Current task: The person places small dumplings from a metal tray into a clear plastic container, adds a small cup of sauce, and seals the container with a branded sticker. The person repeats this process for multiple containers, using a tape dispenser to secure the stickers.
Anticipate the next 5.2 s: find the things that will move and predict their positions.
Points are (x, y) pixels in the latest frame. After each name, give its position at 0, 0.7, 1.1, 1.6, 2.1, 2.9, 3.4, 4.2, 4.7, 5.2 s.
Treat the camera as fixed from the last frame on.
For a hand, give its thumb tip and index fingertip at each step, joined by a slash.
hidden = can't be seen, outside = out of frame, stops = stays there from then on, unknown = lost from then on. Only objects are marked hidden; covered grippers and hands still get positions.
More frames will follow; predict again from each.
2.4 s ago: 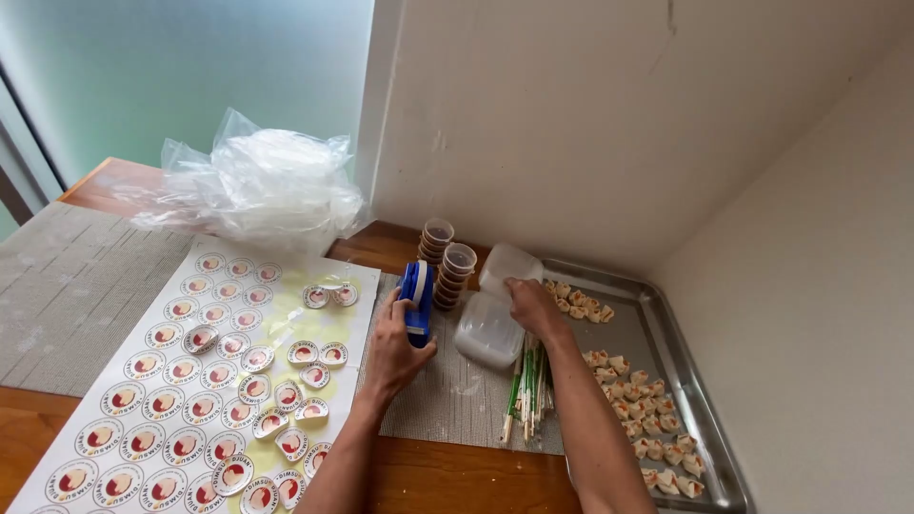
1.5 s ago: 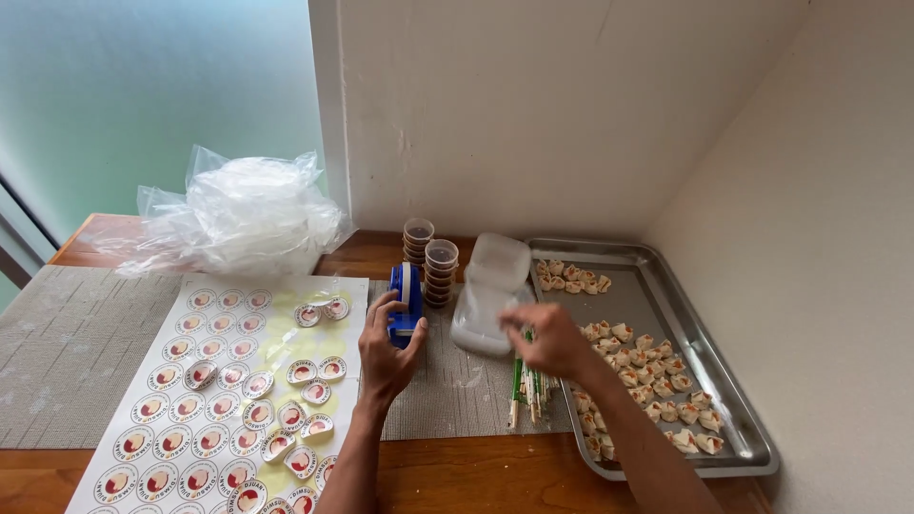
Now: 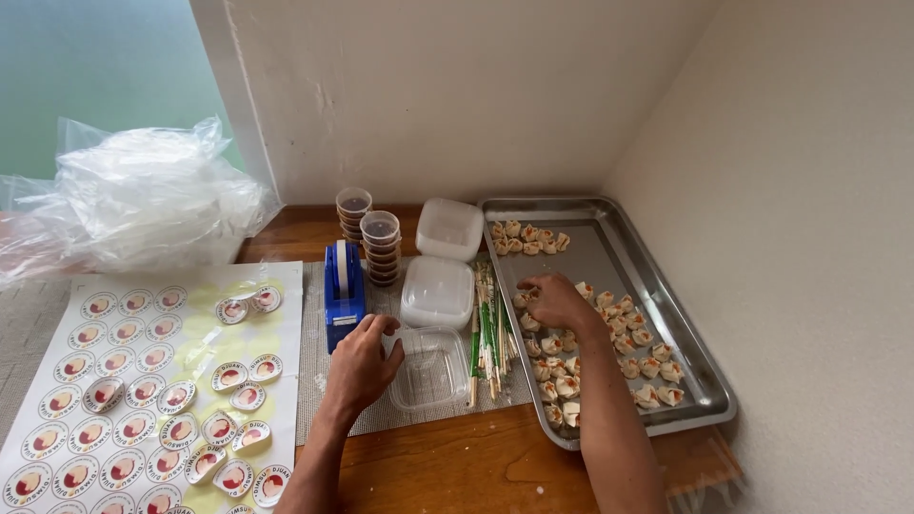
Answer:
small dumpling with orange topping: (524, 298) (521, 286) (518, 286) (516, 286) (516, 285) (517, 283) (516, 283) (513, 287) (515, 279) (428, 356)
right hand: (533, 304)/(521, 282) (518, 297)/(510, 280) (534, 298)/(511, 274) (530, 296)/(508, 274) (516, 293)/(510, 286) (515, 288)/(507, 270) (522, 295)/(512, 271) (513, 293)/(504, 286) (512, 279)/(509, 269) (420, 370)/(404, 356)

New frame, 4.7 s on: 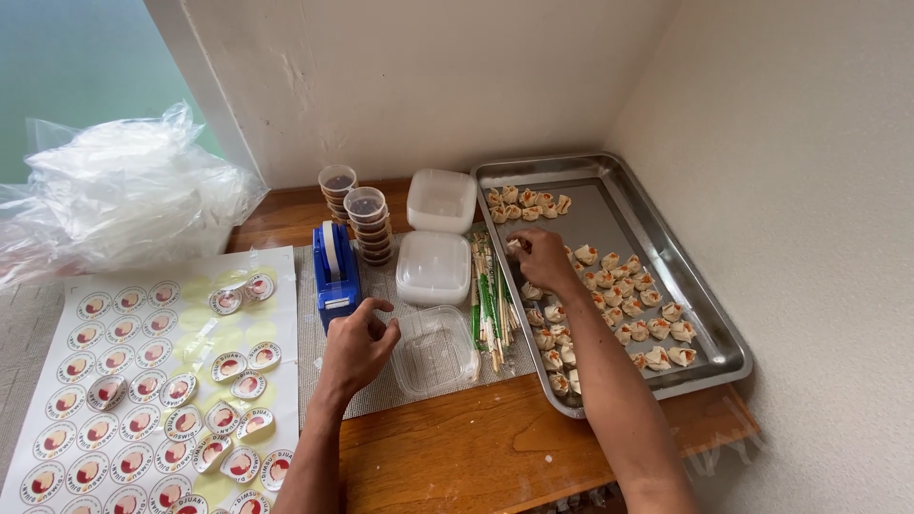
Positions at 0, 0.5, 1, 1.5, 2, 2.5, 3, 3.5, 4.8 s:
small dumpling with orange topping: (514, 246) (428, 332) (415, 339) stops
right hand: (511, 247)/(507, 236) (418, 347)/(401, 334) (412, 349)/(400, 336) (414, 346)/(399, 338) (425, 304)/(424, 297) (531, 266)/(528, 253) (517, 251)/(513, 242) (519, 256)/(512, 250) (517, 268)/(511, 257)

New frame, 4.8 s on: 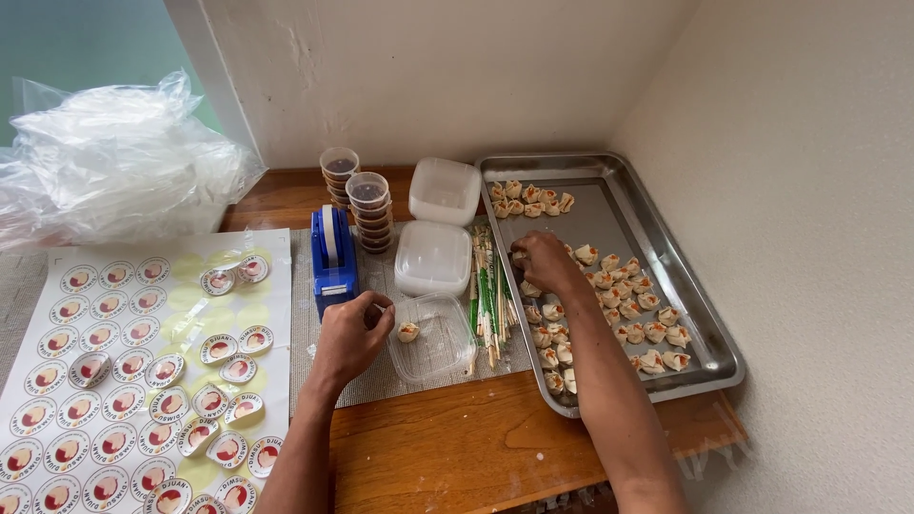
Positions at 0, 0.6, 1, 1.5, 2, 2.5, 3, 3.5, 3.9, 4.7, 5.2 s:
small dumpling with orange topping: (518, 257) (432, 313) (424, 323) stops
small cup of dark sauce: (367, 188) (367, 188) (367, 188) (367, 188) (367, 188) (365, 193) (367, 191) (396, 297) (413, 346) (411, 353) (400, 363)
right hand: (517, 263)/(512, 251) (431, 324)/(422, 309) (427, 331)/(417, 322) (428, 326)/(425, 322) (419, 315)/(415, 308) (361, 218)/(375, 191) (363, 207)/(380, 193) (408, 323)/(411, 295) (437, 362)/(421, 342) (441, 353)/(423, 332) (434, 285)/(434, 270)

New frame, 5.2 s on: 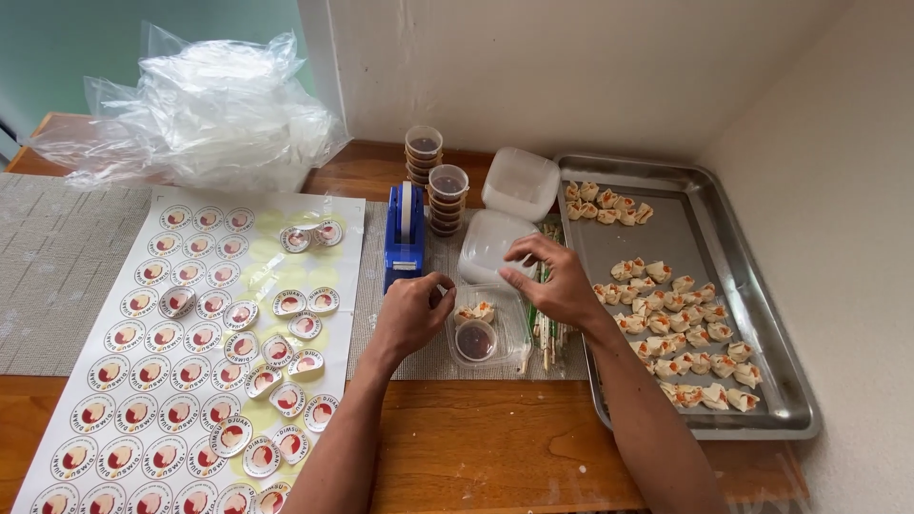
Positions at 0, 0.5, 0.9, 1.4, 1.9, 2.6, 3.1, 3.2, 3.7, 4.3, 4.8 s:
clear plastic lid: (498, 247) (497, 249) (497, 250) (500, 259) (483, 323) (486, 332) (489, 343) (489, 342) (485, 336) (482, 338) (493, 342)
left hand: (453, 293)/(454, 289) (449, 295)/(454, 290) (449, 296)/(453, 291) (446, 287)/(449, 291) (454, 287)/(450, 294) (468, 372)/(467, 280) (467, 407)/(470, 297) (469, 406)/(468, 297) (471, 389)/(477, 282) (485, 396)/(484, 289) (496, 381)/(491, 294)
right hand: (502, 276)/(504, 261) (492, 290)/(510, 245) (493, 287)/(515, 246) (497, 319)/(508, 235) (490, 384)/(472, 285) (493, 358)/(471, 295) (492, 368)/(467, 307) (493, 380)/(470, 311) (512, 383)/(476, 298) (508, 373)/(479, 305) (403, 324)/(396, 317)

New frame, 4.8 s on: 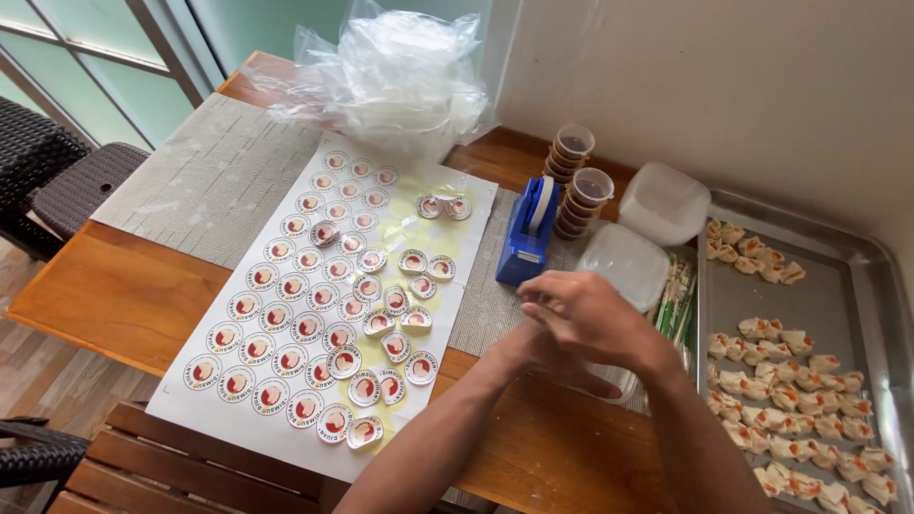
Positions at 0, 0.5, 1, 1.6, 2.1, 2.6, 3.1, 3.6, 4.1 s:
round branded sticker: (441, 267) (441, 267) (442, 269) (613, 315) (604, 350) stops
left hand: (599, 397)/(611, 309) (595, 355)/(621, 321) (603, 354)/(625, 322) (616, 412)/(627, 304) (613, 396)/(628, 310) (607, 354)/(618, 326) (606, 358)/(611, 333) (607, 361)/(609, 336) (608, 363)/(610, 350)
right hand: (528, 312)/(520, 303) (442, 277)/(429, 248) (447, 269)/(442, 264) (617, 306)/(613, 310) (612, 343)/(615, 344) (612, 339)/(619, 343) (615, 339)/(620, 339) (615, 340)/(619, 340) (614, 342)/(619, 330)

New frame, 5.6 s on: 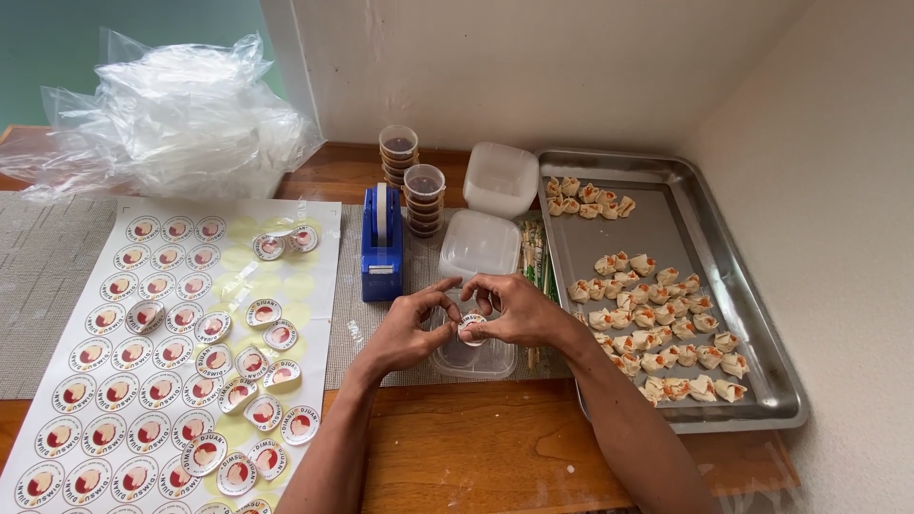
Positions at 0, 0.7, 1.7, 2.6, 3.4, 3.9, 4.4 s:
left hand: (457, 329)/(461, 319) (463, 341)/(463, 324) (453, 321)/(460, 313) (460, 340)/(460, 325) (468, 346)/(460, 327) (468, 347)/(458, 327) (461, 336)/(462, 323)
right hand: (460, 336)/(463, 302) (480, 318)/(469, 299) (460, 325)/(463, 309) (481, 320)/(471, 304) (477, 313)/(472, 303) (476, 314)/(469, 304) (478, 337)/(473, 311)

